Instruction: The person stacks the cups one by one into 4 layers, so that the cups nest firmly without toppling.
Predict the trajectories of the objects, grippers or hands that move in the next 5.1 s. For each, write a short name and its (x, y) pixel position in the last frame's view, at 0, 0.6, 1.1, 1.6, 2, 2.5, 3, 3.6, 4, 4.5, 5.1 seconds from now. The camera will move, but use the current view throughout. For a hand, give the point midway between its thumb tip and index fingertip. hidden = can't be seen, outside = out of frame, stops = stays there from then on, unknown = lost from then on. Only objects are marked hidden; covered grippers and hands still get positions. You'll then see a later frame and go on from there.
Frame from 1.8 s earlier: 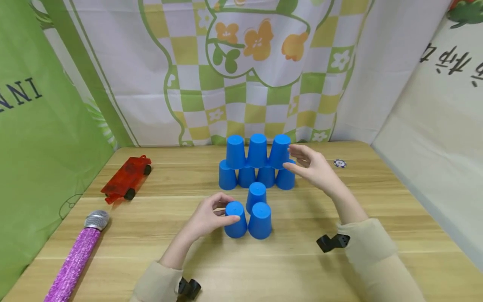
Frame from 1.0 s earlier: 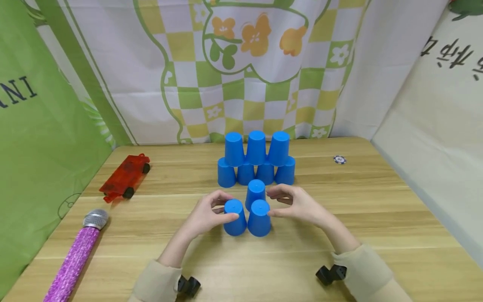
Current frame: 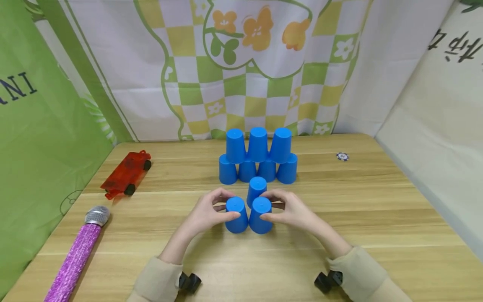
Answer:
blue plastic cup: (236, 216) (237, 217) (230, 202) (223, 168) (223, 141) (223, 123) (237, 117) (243, 118) stops
blue plastic cup: (261, 216) (266, 216) (287, 194) (299, 157) (299, 133) (290, 119) (281, 116) (275, 118) stops
left hand: (242, 204) (242, 204) (233, 189) (225, 156) (224, 128) (226, 109) (240, 102) (249, 103) stops
right hand: (263, 207) (269, 203) (293, 180) (306, 143) (305, 120) (296, 105) (286, 104) (280, 106) unknown

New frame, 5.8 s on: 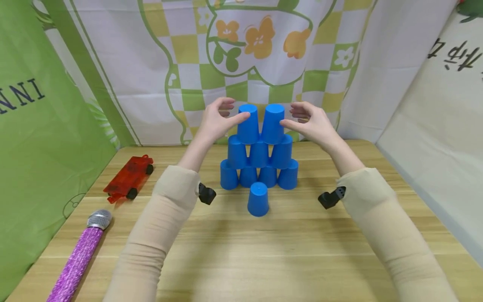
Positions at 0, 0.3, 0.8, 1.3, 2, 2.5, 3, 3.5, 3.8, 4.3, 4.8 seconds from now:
blue plastic cup: (258, 200) (258, 200) (258, 200) (258, 200) (258, 200) (258, 200) (259, 199) (259, 199) (253, 194) (235, 174) (232, 129)
left hand: (244, 107) (232, 109) (214, 126) (215, 151) (243, 173) (257, 185) (262, 190) (262, 189) (256, 183) (236, 162) (233, 115)
right hand: (288, 115) (297, 124) (305, 143) (303, 158) (295, 165) (295, 165) unknown

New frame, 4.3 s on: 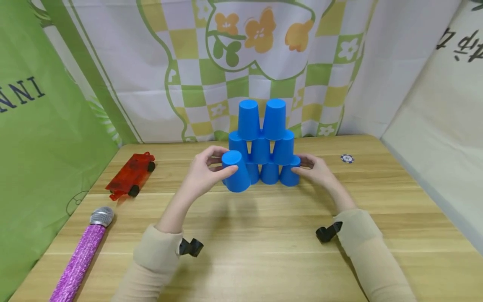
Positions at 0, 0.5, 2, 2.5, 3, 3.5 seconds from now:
blue plastic cup: (235, 171) (232, 126) (264, 85) stops
left hand: (237, 159) (233, 112) (268, 68) (267, 69) (260, 70) (224, 97)

